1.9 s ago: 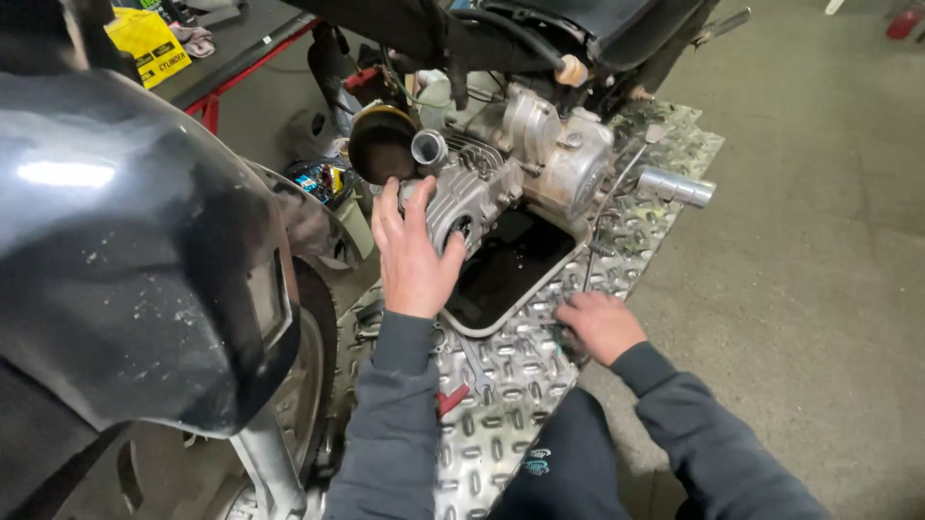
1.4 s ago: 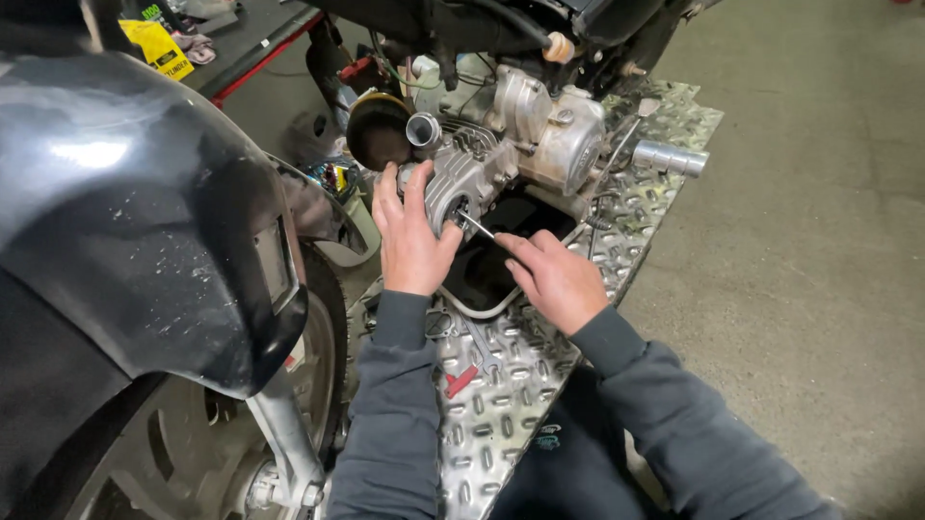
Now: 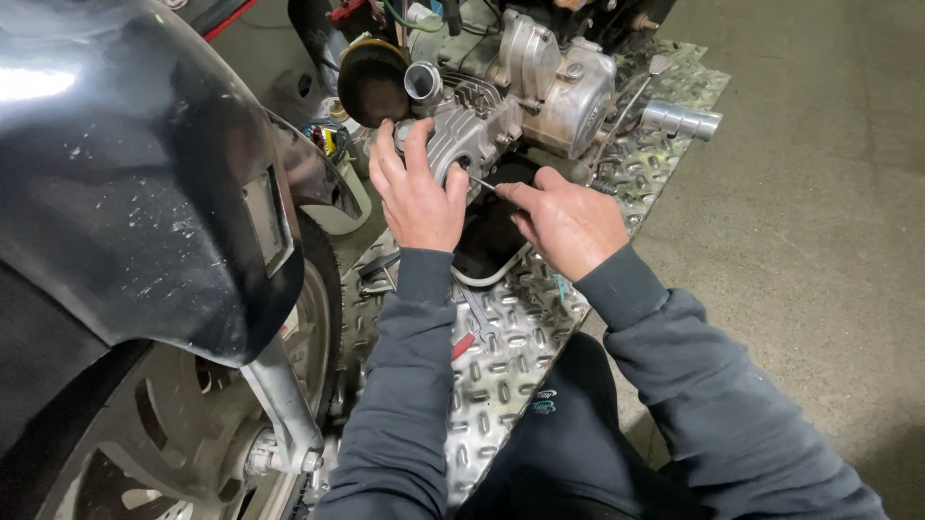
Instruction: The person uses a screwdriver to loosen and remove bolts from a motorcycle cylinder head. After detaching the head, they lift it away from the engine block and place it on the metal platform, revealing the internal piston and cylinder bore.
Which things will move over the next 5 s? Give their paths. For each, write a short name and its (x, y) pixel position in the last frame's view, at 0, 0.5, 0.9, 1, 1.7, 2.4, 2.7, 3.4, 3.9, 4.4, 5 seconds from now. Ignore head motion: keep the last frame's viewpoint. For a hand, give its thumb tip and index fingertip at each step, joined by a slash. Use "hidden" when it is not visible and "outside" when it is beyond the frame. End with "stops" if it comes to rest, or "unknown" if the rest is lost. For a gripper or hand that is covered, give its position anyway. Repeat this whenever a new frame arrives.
screwdriver with blue-grey handle: (494, 189) (496, 188) (496, 189) (499, 189) (521, 203) (526, 204) (511, 208) (507, 198) (501, 207) (515, 205) (519, 205)
left hand: (454, 168)/(426, 123) (458, 164)/(429, 124) (457, 166)/(429, 124) (458, 167)/(431, 122) (461, 179)/(431, 124) (466, 155)/(418, 120) stops
right hand: (517, 221)/(502, 191) (520, 221)/(504, 192) (524, 224)/(505, 196) (524, 222)/(506, 195) (532, 226)/(518, 193) (517, 215)/(511, 174) (500, 219)/(496, 181) (496, 207)/(493, 174) (495, 214)/(486, 186) (503, 214)/(500, 178) (513, 210)/(506, 177)

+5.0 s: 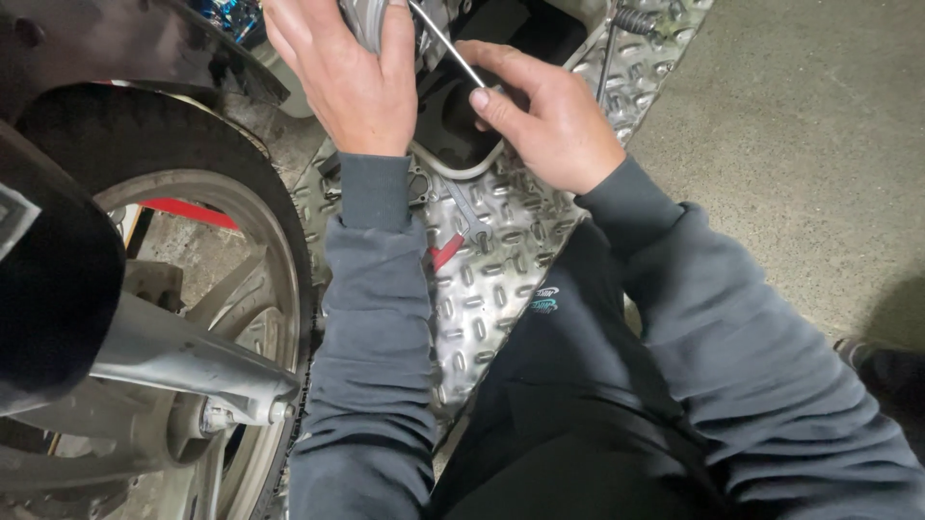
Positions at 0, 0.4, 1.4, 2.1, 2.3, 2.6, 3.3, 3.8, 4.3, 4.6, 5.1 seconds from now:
screwdriver with blue-grey handle: (483, 87) (474, 92) (497, 83) (492, 103) (487, 107) (488, 112) (489, 100) (485, 112) (502, 92) (495, 88) (507, 86)
left hand: (398, 4)/outside (400, 7)/outside (393, 44)/outside (395, 55)/outside (397, 52)/outside (395, 56)/outside (395, 17)/outside (395, 9)/outside (396, 14)/outside (396, 18)/outside (405, 24)/outside
right hand: (475, 96)/(461, 43) (467, 102)/(456, 63) (491, 94)/(479, 55) (487, 111)/(474, 78) (490, 108)/(469, 86) (494, 99)/(463, 83) (481, 114)/(469, 69) (476, 121)/(461, 76) (491, 102)/(482, 55) (482, 99)/(474, 47) (495, 103)/(478, 46)

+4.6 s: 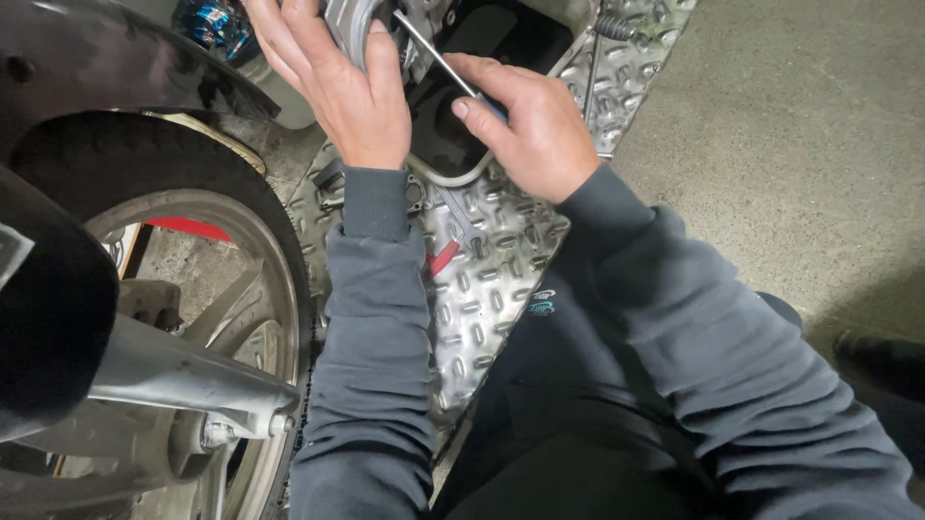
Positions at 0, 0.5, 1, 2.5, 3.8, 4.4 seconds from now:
screwdriver with blue-grey handle: (476, 95) (487, 94) (484, 90) (472, 93) (482, 81) (453, 94)
left hand: (377, 31)/outside (386, 37)/outside (385, 47)/outside (395, 33)/outside (392, 43)/outside (378, 16)/outside
right hand: (462, 107)/(452, 56) (475, 110)/(456, 56) (467, 106)/(455, 53) (458, 106)/(446, 41) (472, 103)/(452, 46) (445, 105)/(436, 69)

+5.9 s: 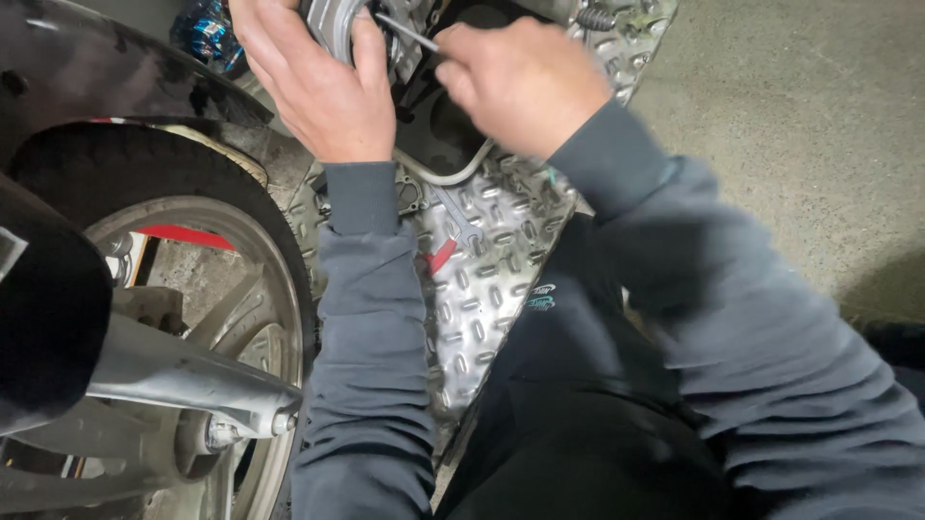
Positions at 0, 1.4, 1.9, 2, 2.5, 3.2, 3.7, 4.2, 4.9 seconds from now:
screwdriver with blue-grey handle: (437, 49) (436, 5) (441, 65) (450, 94) (500, 20) (461, 97) (451, 98) (454, 98) (443, 97)
left hand: (362, 17)/outside (373, 30)/outside (365, 30)/outside (362, 29)/outside (367, 33)/outside (377, 40)/outside (385, 39)/outside stops
right hand: (446, 74)/(449, 59) (458, 21)/(441, 20) (455, 96)/(431, 52) (435, 108)/(421, 68) (483, 33)/(486, 26) (438, 103)/(434, 90) (424, 104)/(419, 78) (423, 109)/(418, 72) (419, 102)/(413, 83)

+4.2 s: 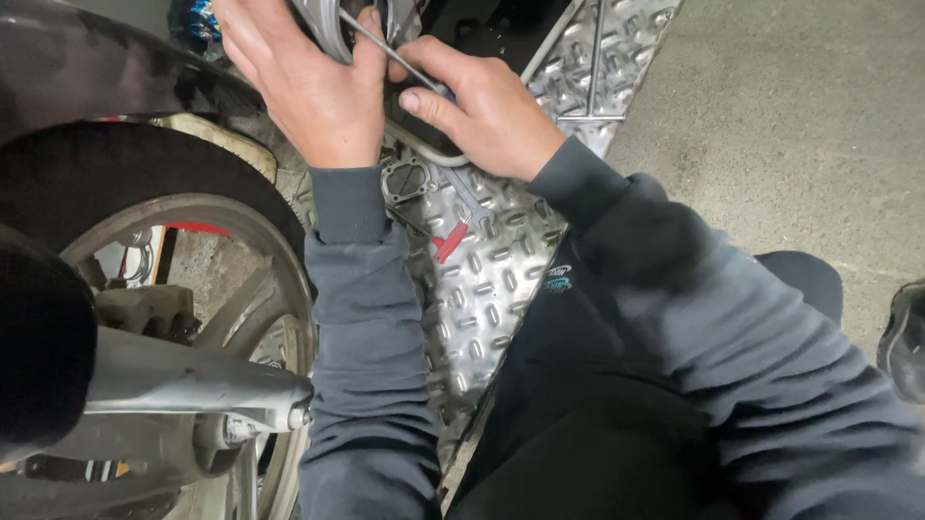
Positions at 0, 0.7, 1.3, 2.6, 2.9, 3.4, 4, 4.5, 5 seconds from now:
screwdriver with blue-grey handle: (437, 88) (427, 87) (431, 100) (451, 72) (443, 75) (442, 58) (447, 58) (444, 59) (419, 65)
left hand: (365, 39)/outside (367, 32)/outside (365, 37)/outside (344, 31)/outside (344, 29)/outside (343, 37)/outside (354, 31)/outside (357, 32)/outside (350, 26)/outside
right hand: (404, 102)/(397, 62) (401, 93)/(394, 74) (399, 110)/(398, 71) (426, 84)/(426, 51) (418, 83)/(411, 62) (425, 70)/(415, 50) (437, 67)/(422, 49) (436, 73)/(419, 53) (410, 72)/(392, 67)

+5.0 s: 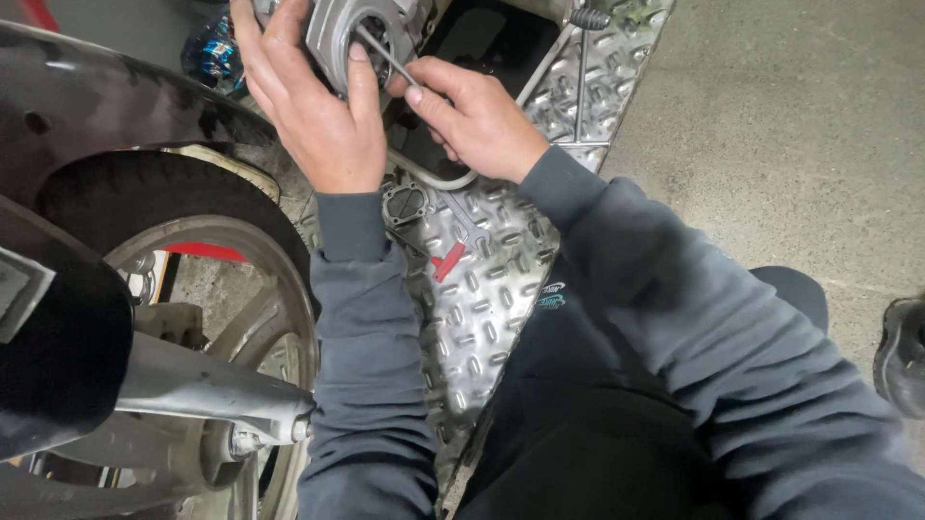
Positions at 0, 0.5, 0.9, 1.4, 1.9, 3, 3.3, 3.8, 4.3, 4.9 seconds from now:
screwdriver with blue-grey handle: (419, 88) (413, 87) (410, 90) (414, 84) (412, 78) (423, 46) (419, 43) (423, 47) (419, 115) (413, 180)
right hand: (411, 94)/(395, 90) (406, 92)/(394, 99) (405, 96)/(396, 111) (404, 90)/(409, 84) (407, 78)/(416, 97) (466, 47)/(463, 40) (453, 21)/(447, 16) (450, 23)/(440, 13) (427, 174)/(422, 112) (393, 153)/(393, 170)

